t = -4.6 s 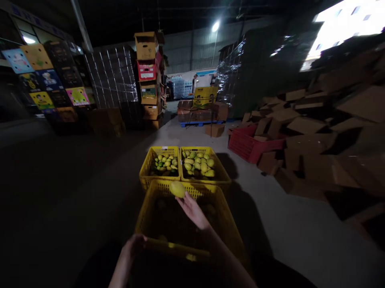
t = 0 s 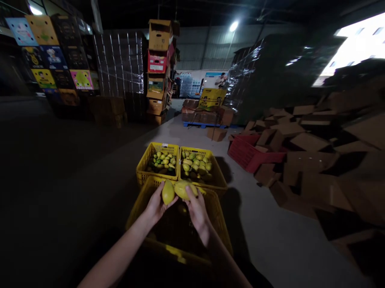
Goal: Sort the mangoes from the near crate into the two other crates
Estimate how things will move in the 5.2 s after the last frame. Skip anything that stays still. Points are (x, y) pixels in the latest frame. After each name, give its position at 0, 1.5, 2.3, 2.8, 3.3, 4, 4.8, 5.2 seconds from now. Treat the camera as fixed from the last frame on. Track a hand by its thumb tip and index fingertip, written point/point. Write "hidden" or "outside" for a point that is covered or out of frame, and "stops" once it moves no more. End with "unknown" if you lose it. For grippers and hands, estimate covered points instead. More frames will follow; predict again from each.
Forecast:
medium yellow mango: (168, 192) (172, 183) (158, 187) (153, 187) (153, 187) (160, 182) (161, 176) (157, 187)
large yellow mango: (185, 190) (192, 187) (196, 192) (194, 194) (191, 192) (190, 184) (189, 191) (195, 194)
left hand: (164, 182)/(169, 182) (173, 184)/(169, 176) (155, 180)/(162, 179) (153, 181)/(160, 181) (150, 181)/(160, 183) (166, 188)/(159, 175) (155, 178)/(163, 174) (155, 178)/(165, 182)
right hand: (188, 188)/(185, 184) (190, 190)/(193, 182) (205, 185)/(193, 187) (203, 184)/(192, 188) (195, 183)/(188, 187) (182, 188)/(193, 178) (195, 182)/(187, 182) (194, 190)/(191, 185)

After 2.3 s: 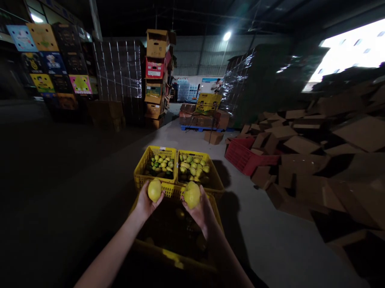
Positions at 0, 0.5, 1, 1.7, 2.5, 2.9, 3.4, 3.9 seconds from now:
medium yellow mango: (155, 190) (150, 190) (150, 190) (156, 185) (158, 179) (154, 190) (154, 192) (153, 205)
large yellow mango: (192, 194) (190, 197) (187, 194) (187, 187) (186, 194) (192, 196) (189, 199) (193, 210)
left hand: (152, 183)/(159, 182) (150, 185)/(157, 184) (147, 185)/(157, 186) (163, 191)/(156, 178) (152, 181)/(160, 177) (152, 181)/(162, 185) (152, 182)/(159, 184) (158, 188)/(161, 198)
right hand: (201, 187)/(189, 190) (199, 187)/(188, 190) (191, 185)/(185, 189) (178, 191)/(189, 180) (191, 185)/(184, 185) (190, 192)/(187, 188) (191, 186)/(184, 189) (193, 200)/(191, 201)

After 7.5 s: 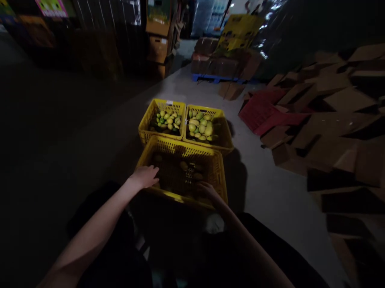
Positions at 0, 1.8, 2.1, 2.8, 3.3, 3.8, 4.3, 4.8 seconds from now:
large round yellow mango: hidden hidden (214, 153) (229, 153) (212, 161) (205, 154) (199, 158) (200, 160)
small yellow-green mango: hidden hidden hidden (201, 169) (173, 151) (183, 152) (182, 156) (182, 155)
left hand: (160, 177)/(159, 172) (173, 190)/(169, 189) unknown

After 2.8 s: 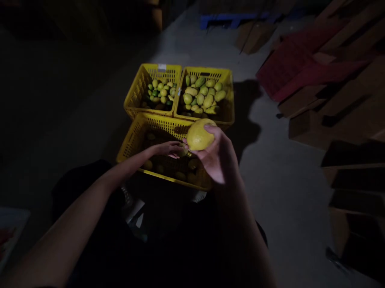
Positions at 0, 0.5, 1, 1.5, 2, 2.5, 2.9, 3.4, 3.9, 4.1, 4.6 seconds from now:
large round yellow mango: (201, 134) (182, 144) (171, 137) (170, 140) (167, 143) (168, 147) (169, 136) (154, 140) (146, 148) (137, 154) (155, 150)
small yellow-green mango: (182, 150) (142, 134) (148, 135) (147, 140) (148, 139) (151, 140) (141, 135) (140, 135) (138, 137) (139, 136) hidden
left hand: (183, 146)/(185, 147) (144, 139)/(147, 130) (154, 147)/(150, 127) (154, 151)/(149, 133) (145, 141)/(152, 135) (148, 130)/(157, 143) (148, 141)/(144, 128) (134, 124)/(147, 123) (135, 126)/(140, 126) (141, 129)/(140, 128) unknown
right hand: (204, 126)/(198, 125) (170, 148)/(185, 135) (165, 142)/(175, 127) (162, 146)/(173, 130) (160, 144)/(170, 130) (171, 133)/(161, 147) (157, 143)/(176, 130) (152, 145)/(162, 137) (151, 149)/(151, 144) (144, 153)/(145, 148) (155, 141)/(151, 142)

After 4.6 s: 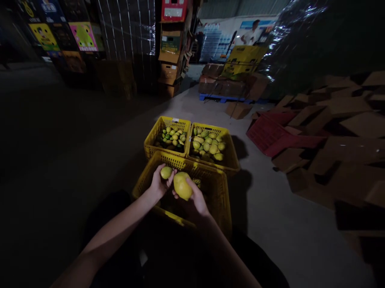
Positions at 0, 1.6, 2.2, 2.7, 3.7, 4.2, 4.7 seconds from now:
large round yellow mango: (183, 186) (187, 179) (189, 172) (192, 176) (191, 182) (192, 185) (190, 186)
small yellow-green mango: hidden (171, 173) (169, 164) (166, 167) (167, 172) (165, 173) (161, 175)
right hand: (185, 177)/(179, 178) (185, 175)/(190, 170) (186, 178)/(196, 165) (198, 169)/(188, 169) (196, 172)/(187, 175) (196, 176)/(189, 176) (194, 174)/(184, 174)

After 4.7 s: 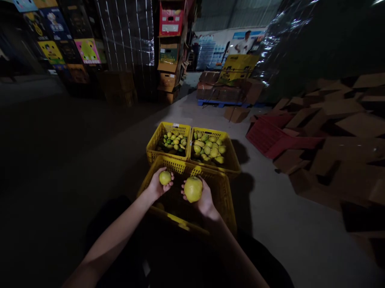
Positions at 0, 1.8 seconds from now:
large round yellow mango: (193, 189) (225, 193)
small yellow-green mango: (165, 178) (177, 172)
right hand: (197, 176)/(187, 177) (227, 183)/(223, 184)

